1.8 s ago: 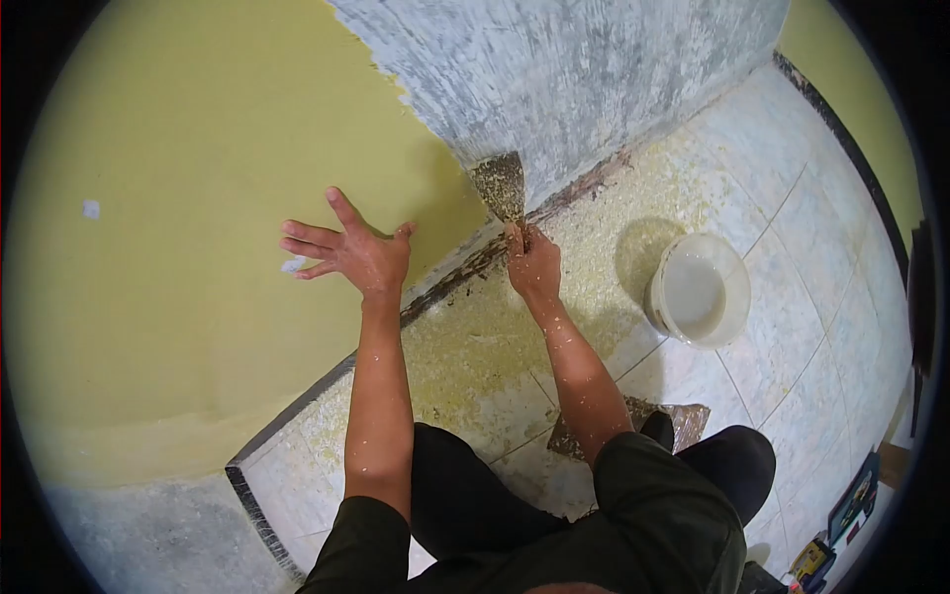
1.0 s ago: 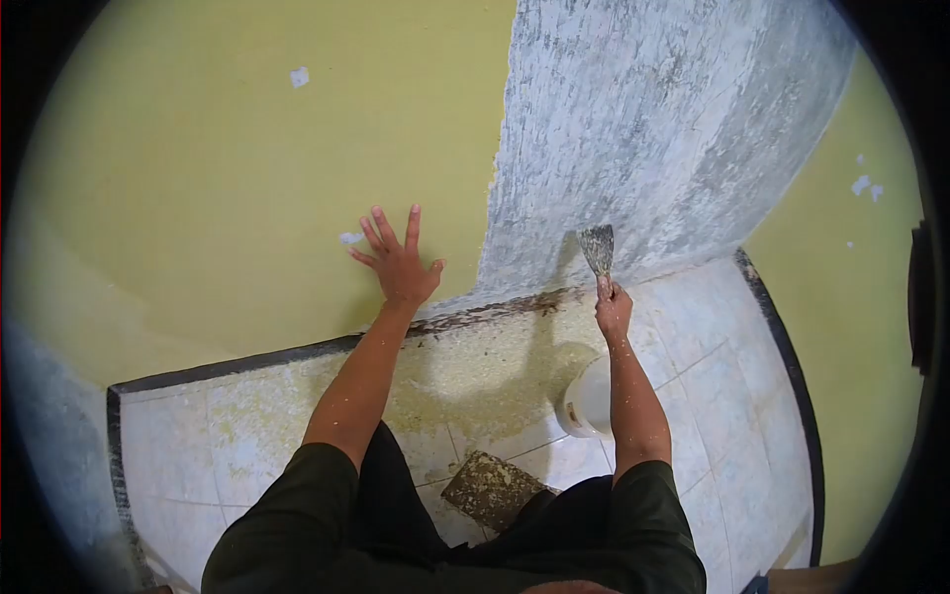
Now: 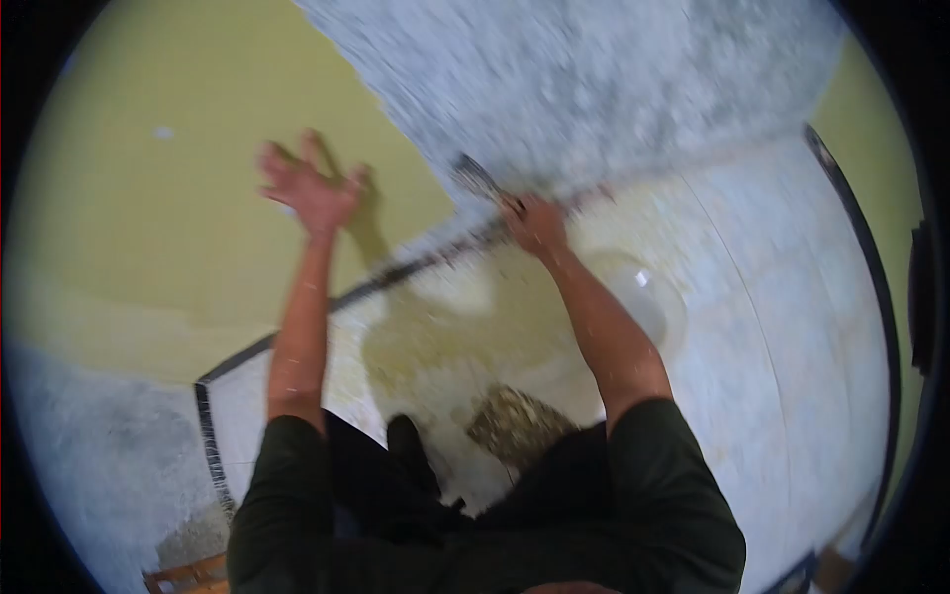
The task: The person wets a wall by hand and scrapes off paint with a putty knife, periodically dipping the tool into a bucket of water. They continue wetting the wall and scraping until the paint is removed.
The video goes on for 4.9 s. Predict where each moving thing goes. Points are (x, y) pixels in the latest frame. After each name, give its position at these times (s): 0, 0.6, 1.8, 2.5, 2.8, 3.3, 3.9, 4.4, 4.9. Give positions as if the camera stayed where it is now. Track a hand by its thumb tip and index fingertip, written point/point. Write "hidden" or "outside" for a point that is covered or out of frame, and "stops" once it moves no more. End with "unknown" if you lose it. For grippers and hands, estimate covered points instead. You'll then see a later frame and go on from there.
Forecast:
metal putty knife: (485, 186) (648, 314) (652, 289) (474, 249) (476, 235) (471, 221) (471, 218) (476, 230) (471, 218)
left hand: (364, 168)/(309, 132) (339, 164)/(275, 143) (323, 164)/(267, 148) (366, 207)/(296, 168) (368, 206)/(294, 171) unknown
right hand: (502, 209)/(515, 206) (661, 331)/(677, 340) (667, 301)/(683, 298) (468, 263)/(470, 279) (473, 246)/(480, 266) (465, 233)/(476, 253) (465, 227)/(474, 245) (470, 240)/(481, 262) (466, 233)/(478, 254)

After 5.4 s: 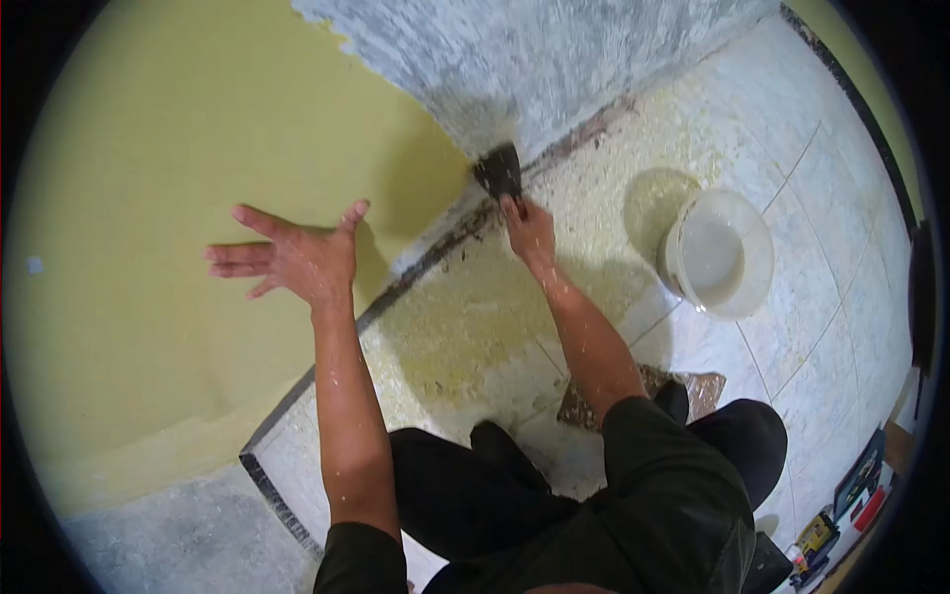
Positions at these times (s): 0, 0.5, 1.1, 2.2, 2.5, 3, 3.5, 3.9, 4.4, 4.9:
metal putty knife: (503, 180) (506, 182) (511, 187) (492, 165) (492, 164) (503, 185) (488, 164) (500, 175) (504, 181) (495, 165)
right hand: (496, 193)/(514, 214) (508, 203)/(521, 220) (512, 205)/(527, 225) (495, 191)/(512, 208) (494, 188)/(512, 208) (500, 197)/(517, 219) (490, 190)/(506, 210) (504, 196)/(520, 216) (504, 196)/(522, 220) (496, 188)/(512, 209)

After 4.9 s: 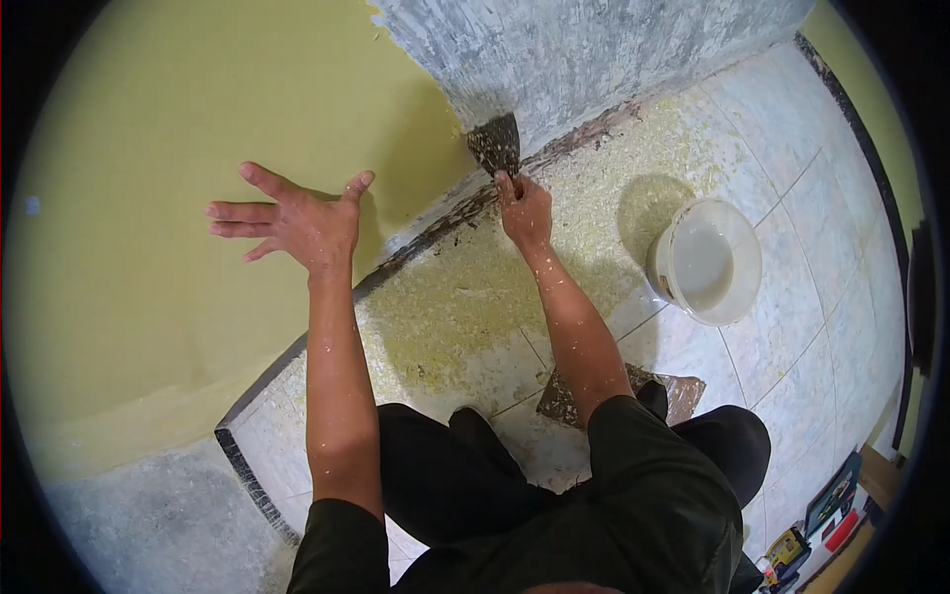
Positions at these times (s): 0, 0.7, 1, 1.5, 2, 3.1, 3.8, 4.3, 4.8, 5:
metal putty knife: (499, 153) (501, 162) (506, 162) (511, 180) (501, 163) (497, 155) (498, 155) (493, 140) (498, 158) (488, 139)
right hand: (498, 175)/(511, 197) (500, 183)/(510, 198) (505, 184)/(513, 200) (510, 200)/(520, 218) (499, 183)/(518, 207) (499, 180)/(513, 202) (493, 176)/(508, 196) (490, 170)/(503, 191) (497, 180)/(509, 196) (491, 164)/(504, 181)

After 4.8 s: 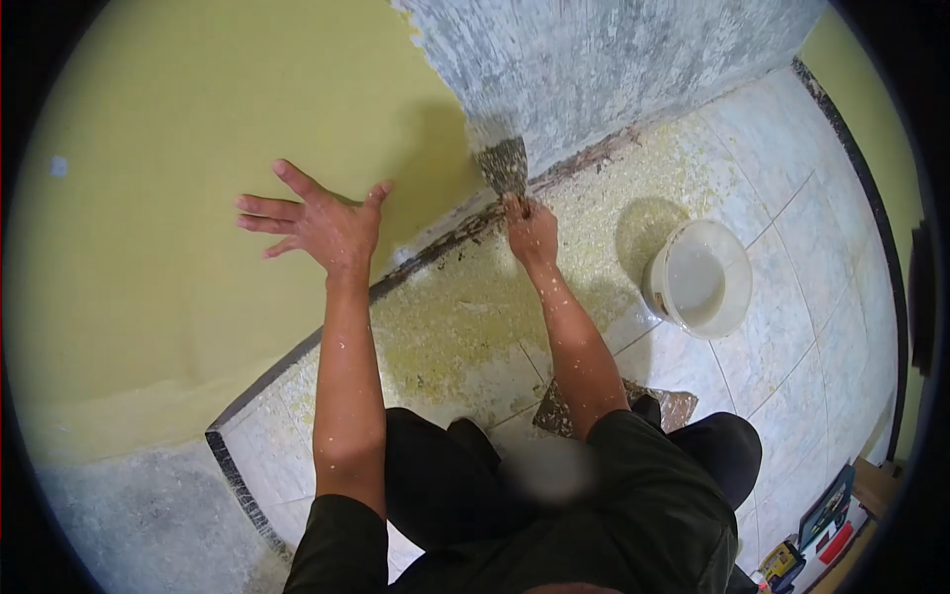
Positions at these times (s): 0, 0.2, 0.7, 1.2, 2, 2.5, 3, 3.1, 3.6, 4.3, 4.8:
metal putty knife: (508, 177) (500, 158) (507, 173) (499, 147) (510, 164) (492, 124) (512, 155) (512, 155) (505, 127) (518, 147) (505, 128)
right hand: (506, 197)/(516, 213) (502, 181)/(512, 199) (507, 190)/(518, 211) (501, 177)/(513, 195) (508, 183)/(518, 205) (494, 162)/(513, 182) (512, 181)/(521, 201) (514, 178)/(524, 203) (499, 158)/(513, 176) (517, 174)/(525, 192) (502, 159)/(511, 179)

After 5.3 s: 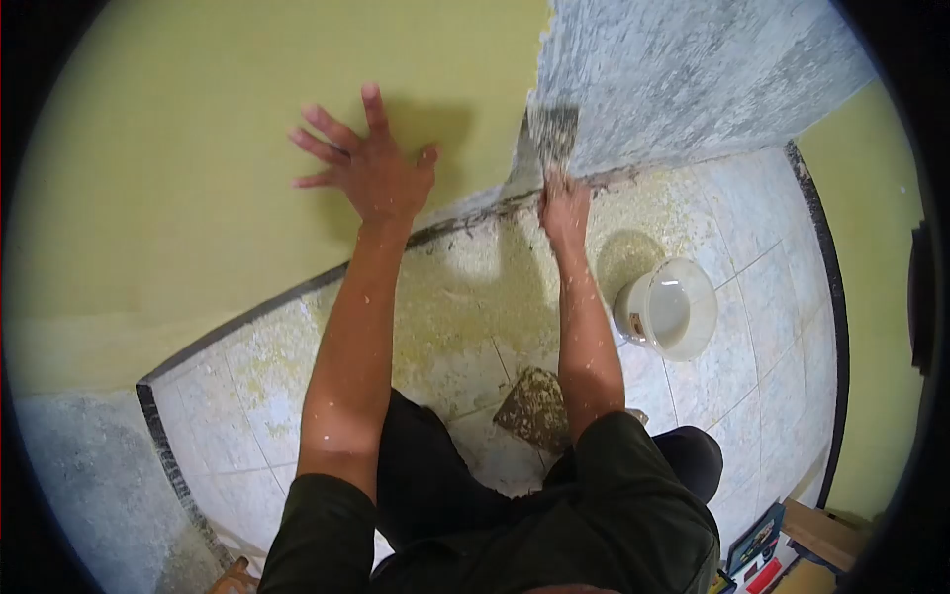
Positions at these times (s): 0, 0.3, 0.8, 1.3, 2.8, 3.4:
metal putty knife: (554, 147) (552, 152) (563, 120) (555, 153) (561, 119) (564, 101)
right hand: (544, 162)/(546, 180) (545, 170)/(543, 189) (556, 154)/(560, 169) (543, 174)/(554, 184) (554, 157)/(554, 172) (555, 145)/(548, 152)

